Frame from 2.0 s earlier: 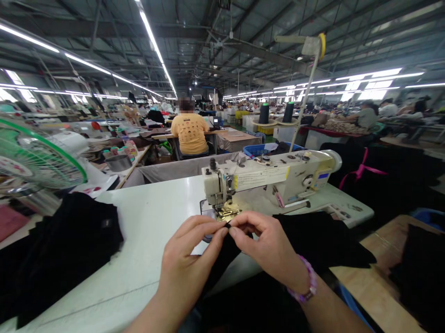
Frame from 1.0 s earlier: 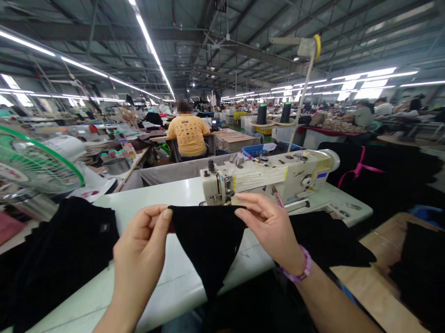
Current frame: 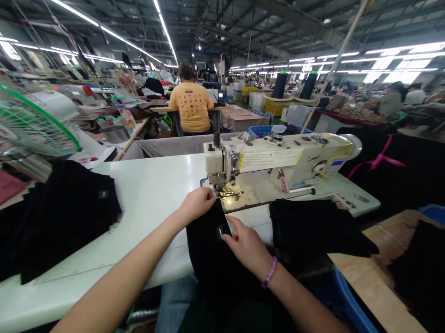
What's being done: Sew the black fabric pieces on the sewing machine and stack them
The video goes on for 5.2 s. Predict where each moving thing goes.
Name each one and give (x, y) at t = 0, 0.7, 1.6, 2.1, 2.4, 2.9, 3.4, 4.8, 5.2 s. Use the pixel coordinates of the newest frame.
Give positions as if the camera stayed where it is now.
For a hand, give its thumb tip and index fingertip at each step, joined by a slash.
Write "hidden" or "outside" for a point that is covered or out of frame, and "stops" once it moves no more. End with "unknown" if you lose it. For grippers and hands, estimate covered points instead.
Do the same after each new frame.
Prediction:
black fabric piece with small label: (209, 242) (206, 233) (206, 230) (207, 225) (206, 224) (201, 220) (198, 222) (197, 226) (202, 226)
left hand: (212, 199)/(211, 204) (218, 192)/(211, 197) (213, 191)/(211, 195) (189, 232)/(192, 226) (203, 275)/(198, 268) (191, 271)/(194, 270) (188, 270)/(190, 263) (185, 280)/(189, 280) (185, 273)/(186, 284)
right hand: (224, 237)/(221, 225) (220, 226)/(217, 218) (220, 225)/(217, 216) (233, 242)/(218, 228) (214, 264)/(205, 264) (205, 258)/(193, 258) (206, 257)/(197, 259) (195, 274)/(185, 270) (223, 248)/(210, 241)

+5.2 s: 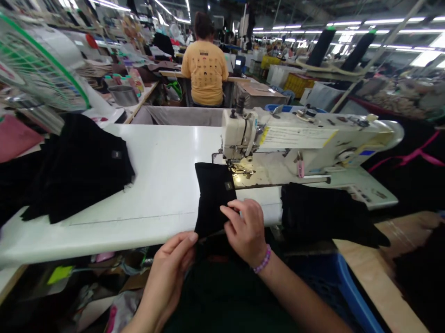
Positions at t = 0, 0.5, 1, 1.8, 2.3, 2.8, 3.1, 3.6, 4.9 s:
black fabric piece with small label: (214, 195) (222, 200) (221, 198) (224, 187) (220, 178) (217, 166) (217, 162) (214, 154) (195, 177)
left hand: (197, 234)/(196, 243) (205, 238)/(201, 247) (198, 235)/(193, 238) (238, 217)/(238, 216) (234, 207)/(238, 195) (230, 193)/(234, 182) (231, 194)/(233, 191) (228, 180)/(229, 179) (185, 163)/(179, 164)
right hand: (234, 218)/(222, 209) (244, 217)/(243, 227) (242, 213)/(241, 226) (246, 219)/(240, 219) (241, 221)/(235, 221) (237, 199)/(232, 201) (234, 189)/(230, 190) (232, 177)/(229, 180) (232, 194)/(227, 191)

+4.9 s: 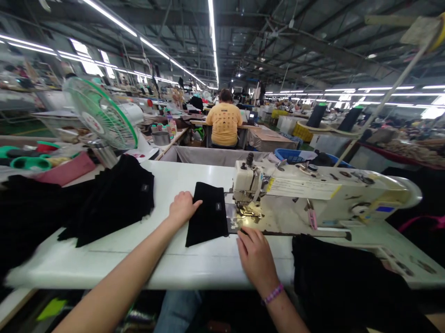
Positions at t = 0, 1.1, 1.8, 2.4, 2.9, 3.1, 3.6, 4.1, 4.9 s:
black fabric piece with small label: (209, 214) hidden hidden (140, 187) stops
black fabric piece with small label: (358, 282) (358, 282) (358, 282) (330, 271) (311, 235) (302, 203) (277, 224) (255, 236) (252, 249)
right hand: (243, 239)/(237, 234) (308, 286)/(309, 259) (336, 268)/(334, 281) (321, 241)/(321, 230) (332, 263)/(315, 256) (326, 268)/(312, 261) (298, 232)/(305, 232) (294, 208)/(290, 207) (279, 221)/(272, 222)

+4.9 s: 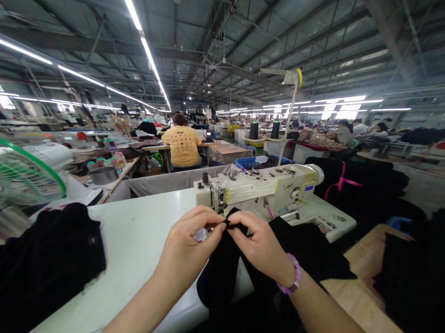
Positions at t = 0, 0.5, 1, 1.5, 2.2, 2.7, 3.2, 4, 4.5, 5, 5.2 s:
black fabric piece with small label: (221, 264) (209, 262) (229, 243) (201, 273) (198, 289) (198, 285) (198, 283) (199, 270) (200, 267) (197, 266) (197, 266)
left hand: (222, 224)/(227, 227) (184, 207)/(176, 207) (211, 221)/(217, 210) (203, 214)/(203, 219) (206, 233)/(206, 236) (207, 229)/(206, 233) (206, 227)/(206, 233) (180, 287)/(181, 282) outside outside outside
right hand: (231, 228)/(225, 231) (242, 221)/(240, 223) (229, 224)/(225, 220) (215, 259)/(213, 268) (212, 275)/(210, 258) (212, 270)/(211, 252) (212, 267)/(211, 252) (217, 308)/(198, 291) (200, 320)/(188, 326) (194, 319)/(183, 327) (196, 323)/(178, 328)

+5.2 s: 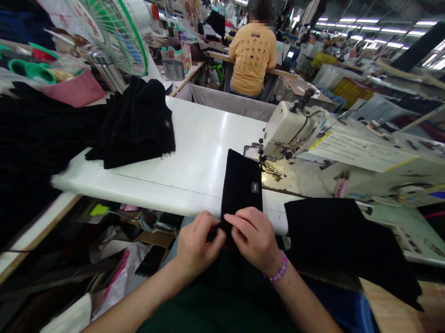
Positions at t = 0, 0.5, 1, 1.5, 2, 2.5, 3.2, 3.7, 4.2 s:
black fabric piece with small label: (242, 185) (242, 185) (243, 186) (249, 192) (251, 194) (259, 190) (258, 176) (255, 170) (259, 156)
left hand: (218, 226)/(219, 231) (218, 226)/(223, 229) (221, 225)/(227, 229) (221, 225)/(219, 243) (222, 227)/(221, 240) (254, 230)/(256, 223) (261, 203)/(267, 193) (258, 187)/(263, 179) (262, 194)/(261, 196)
right hand: (237, 223)/(224, 218) (237, 227)/(223, 220) (232, 229)/(218, 219) (264, 224)/(263, 220) (269, 216)/(264, 230) (267, 216)/(263, 228) (268, 224)/(261, 226) (265, 211)/(258, 209) (263, 191)/(257, 190)

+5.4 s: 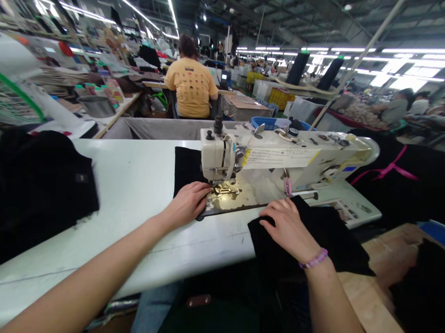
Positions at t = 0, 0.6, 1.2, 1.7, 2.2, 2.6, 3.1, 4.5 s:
black fabric piece with small label: (188, 176) (173, 187) (29, 193) (52, 197) stops
black fabric piece with small label: (309, 240) (309, 240) (309, 240) (310, 225) (226, 283) (224, 273) (228, 272) (216, 274)
left hand: (208, 198)/(213, 192) (175, 182)/(173, 185) (66, 157)/(49, 155) (186, 201)/(183, 178) (236, 219)/(256, 226) (214, 246)/(224, 220) (230, 239)/(230, 227) (217, 228)/(222, 224)
right hand: (264, 218)/(262, 219) (279, 213)/(275, 206) (267, 226)/(268, 218) (344, 201)/(340, 201) outside (280, 249)/(277, 238) (247, 228)/(249, 218) (245, 242)/(234, 236)

